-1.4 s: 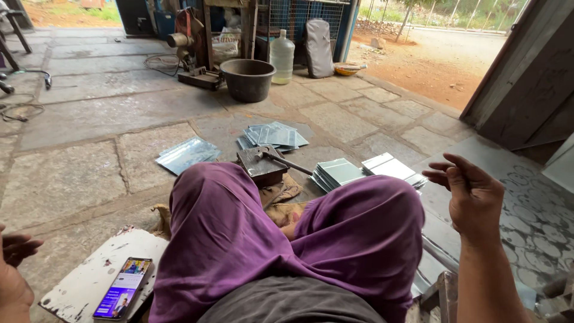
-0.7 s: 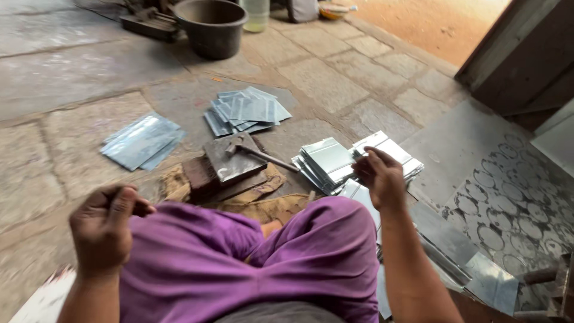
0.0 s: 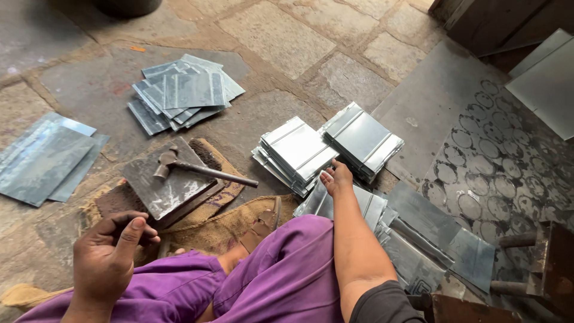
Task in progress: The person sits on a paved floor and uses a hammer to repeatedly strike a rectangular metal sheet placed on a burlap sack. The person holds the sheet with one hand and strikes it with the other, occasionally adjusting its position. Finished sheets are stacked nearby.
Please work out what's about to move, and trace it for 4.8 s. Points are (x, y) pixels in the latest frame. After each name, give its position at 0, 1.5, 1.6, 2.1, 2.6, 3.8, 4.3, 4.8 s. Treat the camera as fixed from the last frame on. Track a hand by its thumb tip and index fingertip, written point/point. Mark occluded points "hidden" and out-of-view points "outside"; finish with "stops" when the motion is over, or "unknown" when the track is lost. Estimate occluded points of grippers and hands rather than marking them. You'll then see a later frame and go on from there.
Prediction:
ribbed rectangular metal sheet: (300, 147) (295, 140) (297, 139) (287, 150) (175, 188) (121, 217) (125, 212) (122, 209)
ball-peen hammer: (199, 170) (199, 170) (199, 170) (199, 170) hidden (205, 189) (277, 129) (232, 105)
left hand: (139, 222)/(145, 219) (185, 214)/(186, 210) (185, 211)/(185, 208) (172, 205)/(176, 202) (121, 192)/(128, 191) (62, 217)/(63, 219) (101, 205)/(72, 211) (95, 203)/(68, 211)
right hand: (335, 158)/(333, 163) (299, 174)/(299, 151) (301, 171)/(300, 153) (326, 133)/(333, 119) (242, 132)/(260, 98) (212, 204)/(219, 201) (241, 161)/(240, 147) (235, 155)/(237, 145)

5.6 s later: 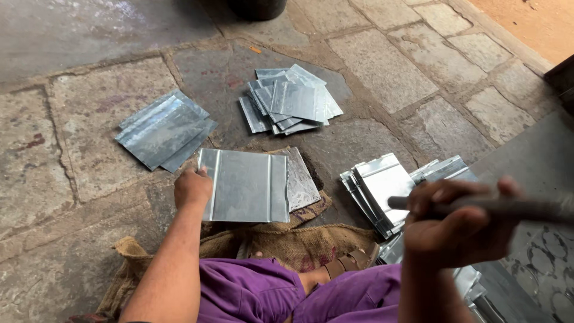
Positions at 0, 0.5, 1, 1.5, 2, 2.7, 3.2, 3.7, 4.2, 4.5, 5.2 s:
ball-peen hammer: (511, 207) (461, 146) (331, 180) (307, 210) (379, 202) (422, 211) (394, 180) (368, 158) (332, 167) (306, 179) (341, 176)
left hand: (204, 166)/(200, 174) (200, 168)/(200, 173) (196, 166)/(196, 171) (198, 166)/(198, 171) (209, 165)/(192, 169) (221, 171)/(196, 168) (219, 170)/(195, 168) (217, 170)/(194, 168) (214, 171)/(190, 173) (204, 172)/(184, 173) (182, 186)/(204, 169)
right hand: (426, 204)/(436, 180) (399, 197)/(397, 192) (335, 199)/(334, 195) (321, 216)/(321, 210) (362, 222)/(365, 209) (362, 219)/(359, 214) (374, 207)/(366, 192) (356, 187)/(346, 193) (332, 186)/(323, 189) (311, 190)/(308, 191) (335, 178)/(330, 186)

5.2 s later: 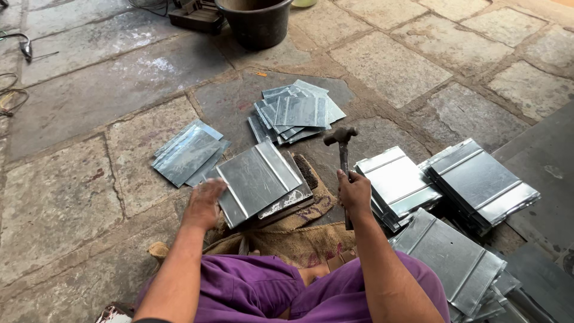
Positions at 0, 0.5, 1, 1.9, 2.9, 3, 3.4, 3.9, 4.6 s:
ribbed rectangular metal sheet: (257, 181) (263, 187) (243, 183) (246, 179) (249, 180) (246, 176) (249, 178) stops
ball-peen hammer: (344, 168) (348, 160) (352, 163) (316, 184) (304, 185) (312, 171) (306, 186) (304, 186) (323, 165)
left hand: (208, 196)/(223, 179) (224, 186)/(220, 196) (219, 178)/(202, 189) (222, 173)/(202, 182) (225, 171)/(202, 178) (225, 171)/(203, 179) (227, 173)/(207, 182) stops
right hand: (338, 170)/(336, 179) (341, 172)/(337, 173) (336, 179)/(335, 175) (315, 192)/(316, 185) (306, 191)/(307, 183) (311, 184)/(313, 173) (307, 196)/(310, 187) (306, 196)/(308, 189) (321, 178)/(321, 169)

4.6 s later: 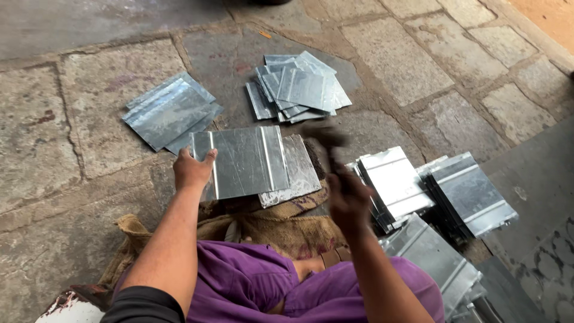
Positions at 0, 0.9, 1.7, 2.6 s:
ball-peen hammer: (335, 166) (305, 182) (353, 165) (313, 177)
right hand: (331, 179)/(332, 169) (314, 185)/(314, 176) (345, 180)/(347, 166) (311, 186)/(315, 174)

